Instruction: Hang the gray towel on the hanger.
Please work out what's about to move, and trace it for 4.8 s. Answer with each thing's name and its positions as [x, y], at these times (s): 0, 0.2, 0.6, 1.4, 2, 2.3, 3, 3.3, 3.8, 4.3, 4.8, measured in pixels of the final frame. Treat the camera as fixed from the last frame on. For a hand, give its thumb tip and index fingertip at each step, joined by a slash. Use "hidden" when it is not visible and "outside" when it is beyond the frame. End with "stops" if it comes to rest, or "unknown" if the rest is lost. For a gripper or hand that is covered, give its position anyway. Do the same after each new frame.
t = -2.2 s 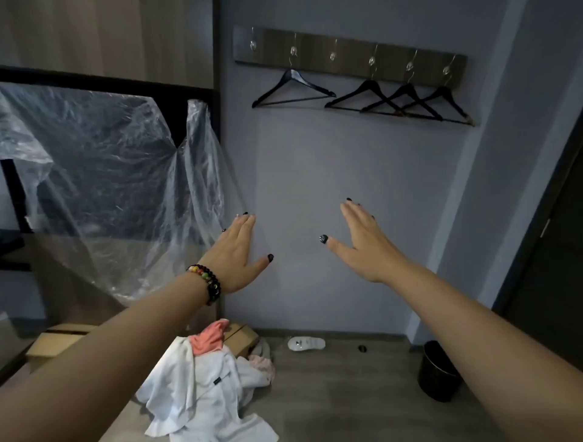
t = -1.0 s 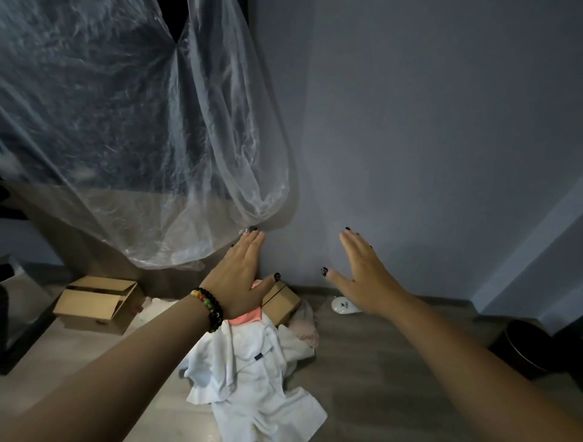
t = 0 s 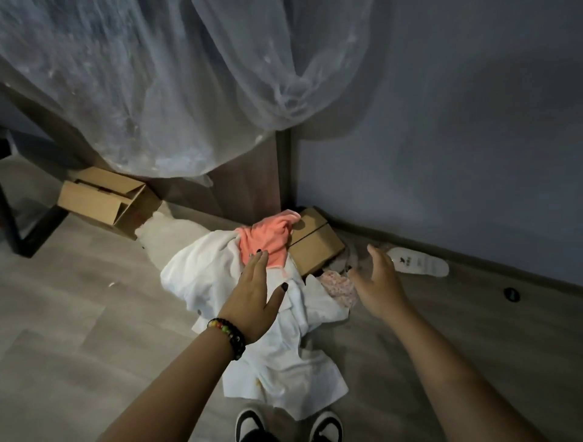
white towel with gold hotel lettering: [284, 369] [284, 369] [284, 369] [276, 337] [240, 278] [241, 274] [241, 269] [225, 264] stops
white towel with black label: [301, 301] [301, 301] [301, 301] [301, 301] [301, 301] [301, 301] [301, 301] [301, 301] [302, 311] [297, 332] [300, 335]
coral pink towel: [267, 237] [267, 237] [267, 237] [267, 237] [267, 237] [267, 237] [275, 245] [281, 250] [284, 260] stops
pink dotted cloth: [338, 287] [338, 287] [338, 287] [338, 287] [338, 287] [338, 287] [338, 287] [338, 287] [332, 284] [330, 294] [308, 284]
left hand: [284, 280]/[264, 245] [281, 302]/[265, 272] [298, 347]/[309, 324] [278, 307]/[282, 305] [250, 306]/[209, 272] [230, 287]/[231, 277] [223, 269]/[220, 262] [278, 280]/[273, 258] [302, 308]/[310, 291] [273, 336]/[284, 321] [312, 292]/[306, 277]
right hand: [350, 270]/[369, 245] [322, 290]/[334, 273] [321, 305]/[334, 284] [295, 339]/[292, 297] [245, 251]/[247, 249] [252, 257]/[251, 245] [284, 266]/[279, 264] [299, 266]/[296, 262] [332, 289]/[340, 282] [323, 293]/[330, 282] [315, 280]/[313, 275]

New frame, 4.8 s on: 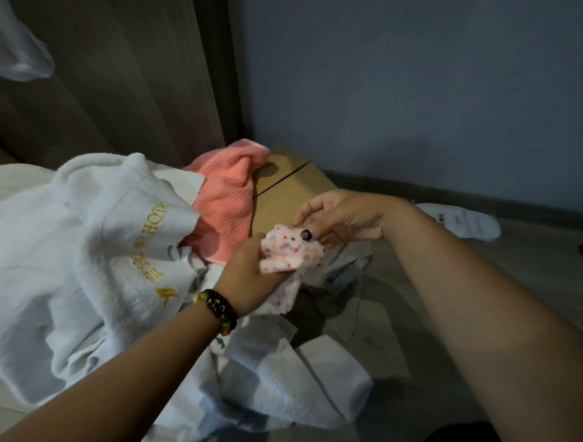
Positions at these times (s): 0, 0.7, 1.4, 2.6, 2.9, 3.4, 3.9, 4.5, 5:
gray textured towel: [344, 264] [327, 261] [306, 273] [334, 250] [356, 106] hidden hidden hidden hidden
gray textured towel: hidden hidden hidden [242, 198] [135, 151] hidden hidden hidden hidden
pink dotted cloth: [287, 258] [234, 276] [153, 228] [153, 228] [153, 228] [153, 228] [153, 228] hidden hidden
left hand: [299, 268]/[283, 239] [246, 256]/[233, 251] [303, 268]/[292, 207] [231, 195]/[220, 179] [172, 73]/[159, 99] unknown
right hand: [303, 236]/[297, 226] [347, 217]/[342, 218] [311, 219]/[303, 189] [374, 225]/[376, 213] [509, 47]/outside unknown

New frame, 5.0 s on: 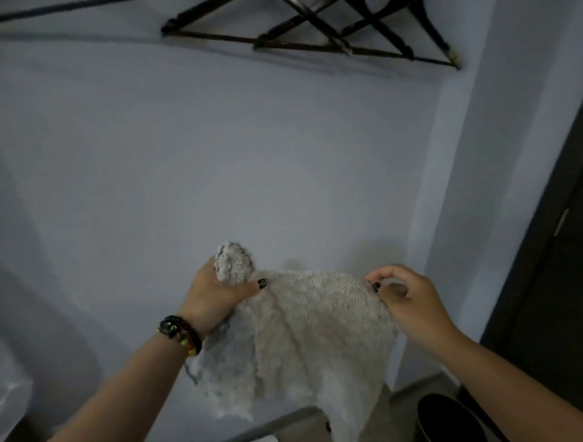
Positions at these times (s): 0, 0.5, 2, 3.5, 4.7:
gray textured towel: [328, 337] [387, 288] [416, 186] [399, 163] [398, 157]
gray textured towel: [226, 337] [314, 277] [388, 194] [356, 189] [381, 175]
left hand: [262, 282]/[252, 265] [324, 250]/[315, 252] [387, 169]/[379, 174] [339, 157]/[334, 138] [381, 130]/[382, 128]
right hand: [382, 290]/[364, 283] [433, 247]/[430, 251] [419, 158]/[417, 162] [399, 131]/[398, 133] [406, 140]/[403, 139]

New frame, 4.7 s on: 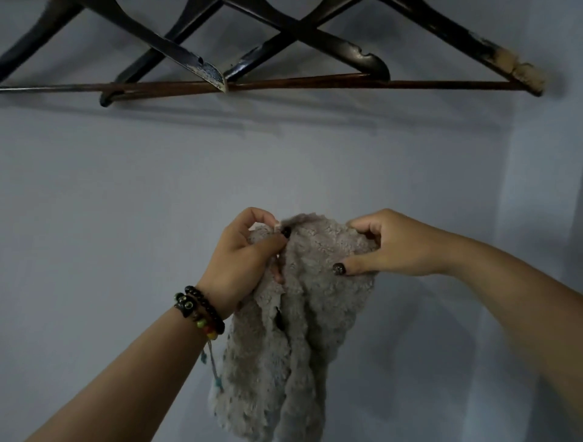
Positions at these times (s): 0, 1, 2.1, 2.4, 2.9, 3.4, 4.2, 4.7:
gray textured towel: [319, 305] [321, 321] [345, 272] [400, 206] [476, 156] [459, 101] [419, 98] [474, 18]
gray textured towel: [248, 351] [234, 353] [246, 312] [312, 271] [325, 244] [315, 226] [235, 228] [228, 226]
chipped dark wooden hanger: [383, 36] [383, 36] [383, 36] [383, 36] [383, 36] [383, 36] [366, 16] outside
dark wooden hanger: [232, 41] [232, 41] [232, 41] [232, 41] [232, 41] [233, 26] [216, 21] [212, 34]
left hand: [284, 234]/[280, 231] [275, 251]/[258, 235] [303, 179]/[307, 192] [359, 151]/[366, 127] [377, 141]/[384, 91] [360, 99]/[352, 65] [307, 91]/[296, 86] [289, 106]/[280, 106]
right hand: [331, 268]/[354, 257] [344, 242]/[357, 242] [395, 192]/[397, 195] [439, 144]/[448, 122] [486, 124]/[523, 62] [466, 58]/outside [420, 46]/[431, 9] outside

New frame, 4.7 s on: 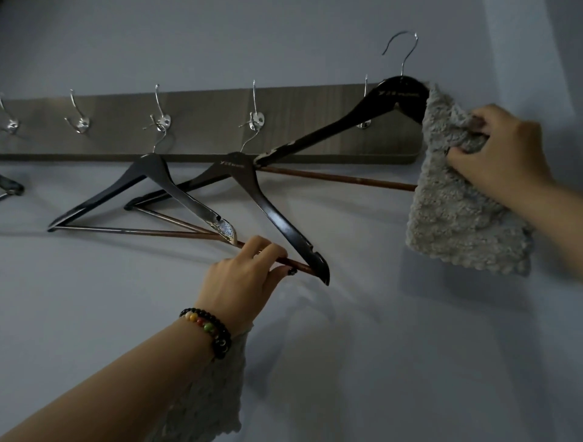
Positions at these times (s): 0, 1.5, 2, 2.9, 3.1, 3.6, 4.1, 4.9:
gray textured towel: [460, 196] [454, 194] [410, 265] [415, 286] [413, 285] [407, 285] [412, 290] [418, 285]
gray textured towel: [210, 392] [343, 384] [336, 395] [337, 440] outside outside outside [341, 424]
chipped dark wooden hanger: [396, 123] [371, 183] [366, 175] [369, 188] [369, 188] [369, 188] [369, 188] [374, 191]
dark wooden hanger: [235, 199] [248, 198] stops
left hand: [289, 265]/[284, 258] [336, 219]/[349, 232] [333, 213]/[347, 221] [371, 266]/[373, 282] [377, 303]/[364, 305] [361, 312]/[365, 316] [356, 304]/[365, 303] [350, 231]/[365, 256]
right hand: [451, 146]/[466, 119] [427, 142]/[453, 86] [413, 204]/[398, 199] [449, 276]/[450, 282] [453, 280]/[448, 281] [439, 298]/[420, 286] [432, 325]/[423, 313] [442, 275]/[433, 279]

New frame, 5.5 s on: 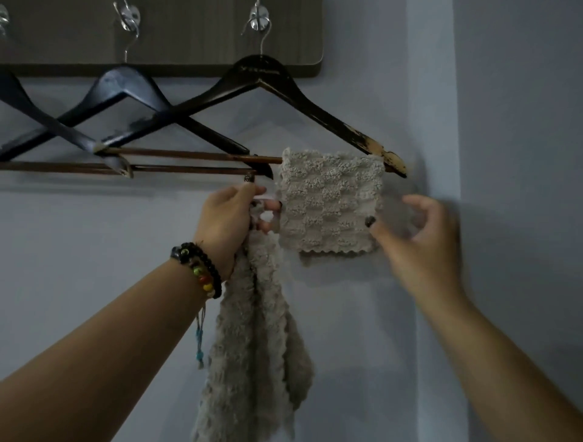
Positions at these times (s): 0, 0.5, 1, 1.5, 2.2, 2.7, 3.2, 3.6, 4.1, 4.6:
gray textured towel: [253, 337] outside outside hidden hidden hidden hidden outside outside outside
left hand: [253, 184]/[266, 192] [210, 295]/[225, 300] outside unknown
right hand: [373, 219]/[399, 198] [274, 435]/outside outside unknown

